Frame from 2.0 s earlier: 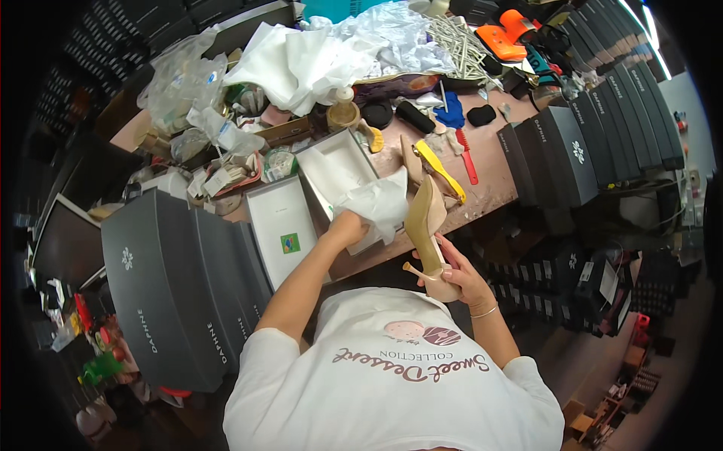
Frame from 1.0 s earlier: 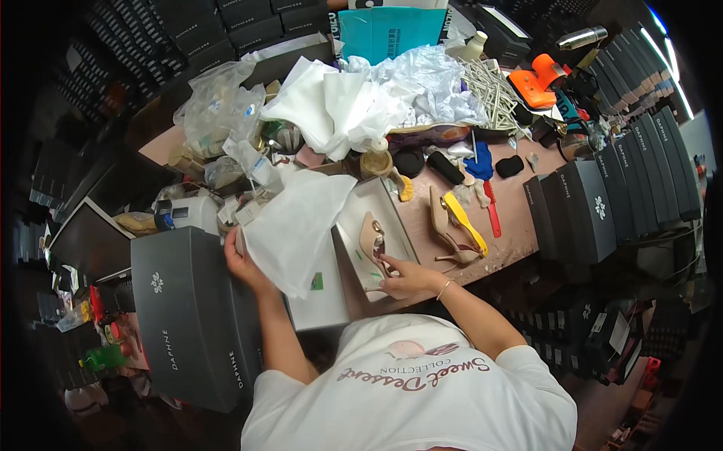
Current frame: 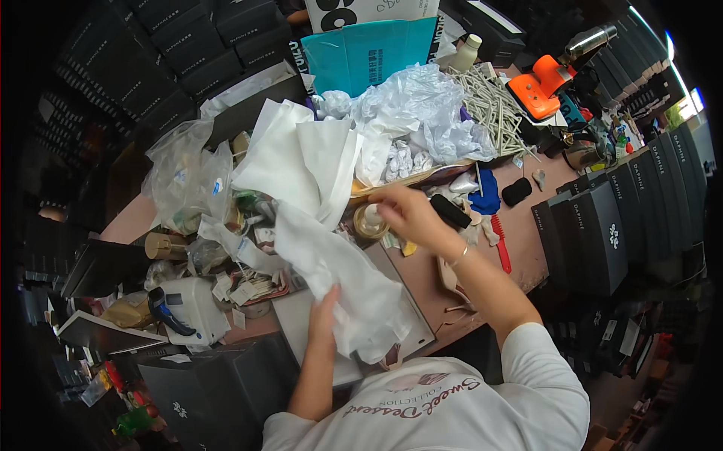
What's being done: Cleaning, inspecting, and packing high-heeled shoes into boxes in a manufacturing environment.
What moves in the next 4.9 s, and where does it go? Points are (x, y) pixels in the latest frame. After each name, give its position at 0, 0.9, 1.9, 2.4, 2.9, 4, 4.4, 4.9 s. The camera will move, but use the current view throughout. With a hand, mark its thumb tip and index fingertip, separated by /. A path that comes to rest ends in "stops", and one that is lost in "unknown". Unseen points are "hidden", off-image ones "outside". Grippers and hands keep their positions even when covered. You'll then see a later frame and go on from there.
white fabric dust bag: (350, 293) (375, 312) (329, 326) (338, 335) (340, 319) (273, 348) (279, 328) (324, 377)
white fabric dust bag: hidden hidden hidden hidden (380, 158) (365, 307) (340, 331) (350, 358)
left hand: (339, 287)/(343, 279) (353, 314)/(369, 297) (307, 325)/(319, 318) (309, 326)/(327, 316) (315, 322)/(326, 315) (314, 335)/(285, 324) (306, 331)/(305, 324) (343, 365)/(345, 352)
right hand: (379, 215)/(371, 202) (393, 338)/(390, 330) (366, 310)/(358, 291) (365, 312)/(352, 298) (383, 179)/(388, 177) (386, 309)/(384, 301) (355, 342)/(359, 339) (368, 357)/(363, 340)

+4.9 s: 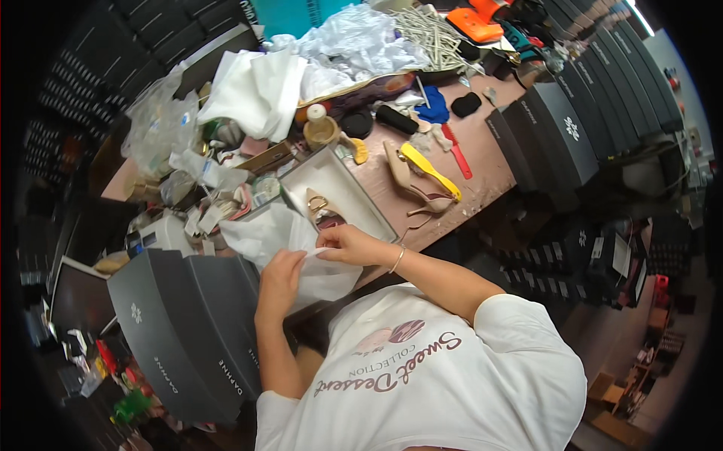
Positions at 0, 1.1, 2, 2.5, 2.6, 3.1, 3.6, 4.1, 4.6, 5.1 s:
beige high-heeled shoe with gold buckle: (411, 185) (393, 193) (327, 255) (333, 251) (335, 248) (342, 259) (329, 265) (291, 236) (311, 225) (318, 205)
white fabric dust bag: (307, 257) (298, 250) (289, 263) (374, 206) (375, 204) (391, 217) (362, 236) (321, 230) stops
yellow brush: (429, 170) (429, 170) (429, 170) (417, 165) (411, 160) (407, 169) (377, 184) (396, 176) stops
left hand: (300, 263)/(300, 248) (270, 239)/(269, 235) (323, 238)/(323, 226) (340, 243)/(346, 236) (344, 241)/(351, 233) (344, 249)/(341, 234) (318, 258)/(312, 245) (278, 224)/(276, 215) (296, 224)/(288, 216) (315, 216)/(298, 200)
right hand: (326, 255)/(320, 240) (402, 219)/(401, 203) (371, 302)/(352, 268) (431, 185)/(427, 163) (426, 185)/(421, 163) (432, 202)/(426, 186) (414, 205)/(402, 192) (346, 284)/(340, 279) (334, 260)/(331, 239) (338, 273)/(327, 225)

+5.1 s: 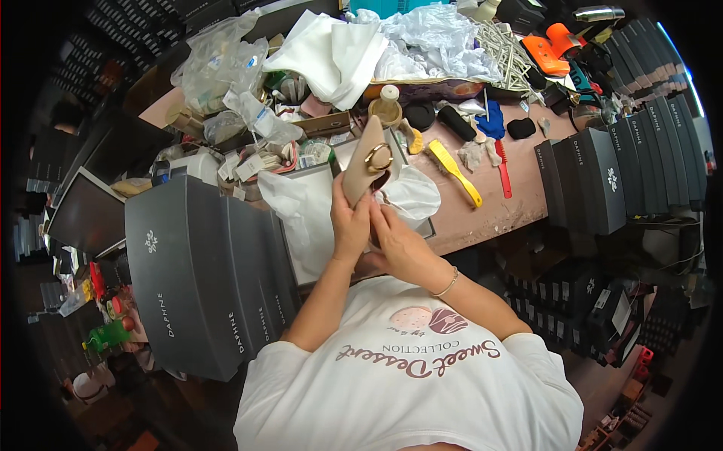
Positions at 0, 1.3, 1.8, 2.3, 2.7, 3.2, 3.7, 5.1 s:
beige high-heeled shoe with gold buckle: (369, 180) (430, 230) (457, 240) hidden hidden hidden hidden hidden
white fabric dust bag: (413, 196) (416, 170) (446, 192) (457, 177) (464, 209) (428, 199) (478, 222) (367, 189)
left hand: (369, 190)/(353, 170) (406, 215)/(414, 206) (429, 199)/(439, 187) (458, 244)/(472, 233) (453, 277)/(469, 272) (400, 224)/(399, 210) (440, 294)/(457, 249) (385, 243)/(382, 220)
right hand: (376, 251)/(379, 202) (433, 236)/(428, 229) (487, 244)/(452, 218) (451, 223)/(446, 209) (479, 209)/(456, 193) (412, 233)/(407, 211) (491, 231)/(470, 219) (390, 192)/(382, 166)

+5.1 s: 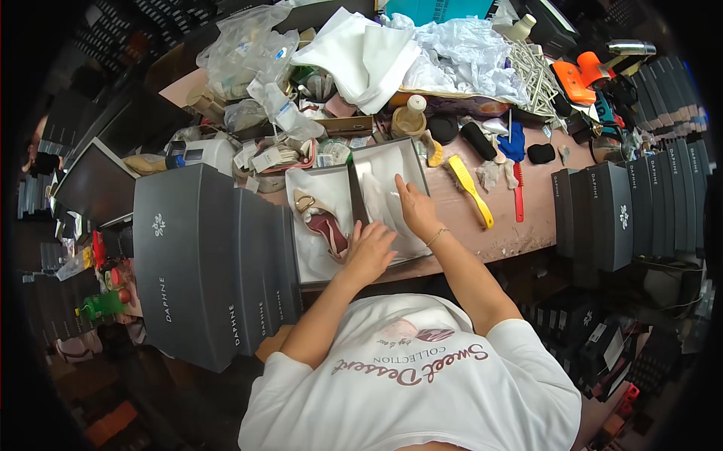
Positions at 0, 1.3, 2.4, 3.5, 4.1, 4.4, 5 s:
beige high-heeled shoe with gold buckle: (321, 223) (414, 232) (378, 242) (400, 230) hidden hidden hidden
white fabric dust bag: (320, 242) (305, 222) (320, 230) (337, 259) (419, 267) (417, 246) (473, 231)
left hand: (393, 253)/(394, 229) (339, 260)/(328, 244) (341, 265)/(341, 241) (348, 231)/(347, 224) (421, 291)/(433, 279) (361, 251)/(359, 231) (447, 217)/(436, 175)
right hand: (405, 202)/(401, 175) (448, 291)/(435, 270) (411, 276)/(395, 266) (424, 230)/(401, 228) (411, 225)/(393, 208) (380, 247)/(374, 222) (466, 226)/(450, 213)

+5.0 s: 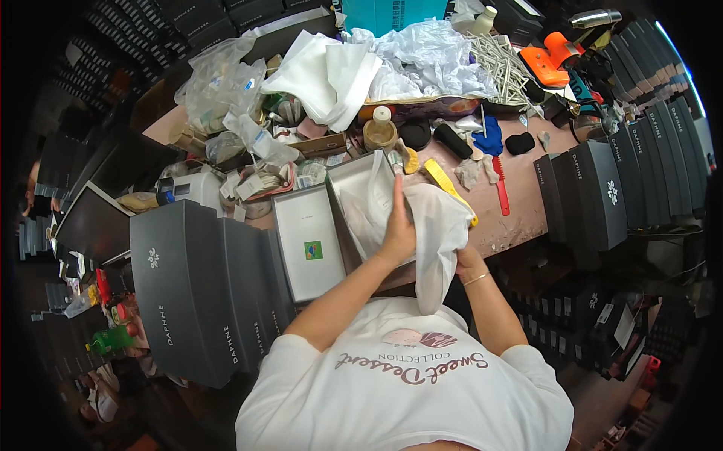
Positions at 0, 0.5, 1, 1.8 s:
white fabric dust bag: (429, 231) (413, 210) (376, 220) hidden
white fabric dust bag: (364, 209) (366, 191) hidden hidden
gray shoebox base with white interior: (367, 209) (367, 209) (367, 209) (377, 247)
gray shoebox lid with white interior: (310, 244) (310, 244) (312, 241) (375, 234)
left hand: (425, 221)/(409, 182) (371, 218)/(369, 217) (343, 239)/(338, 236) (351, 262)/(350, 256)
right hand: (446, 227)/(429, 216) (427, 212)/(417, 192) (373, 207)/(374, 181) (403, 247)/(408, 248)

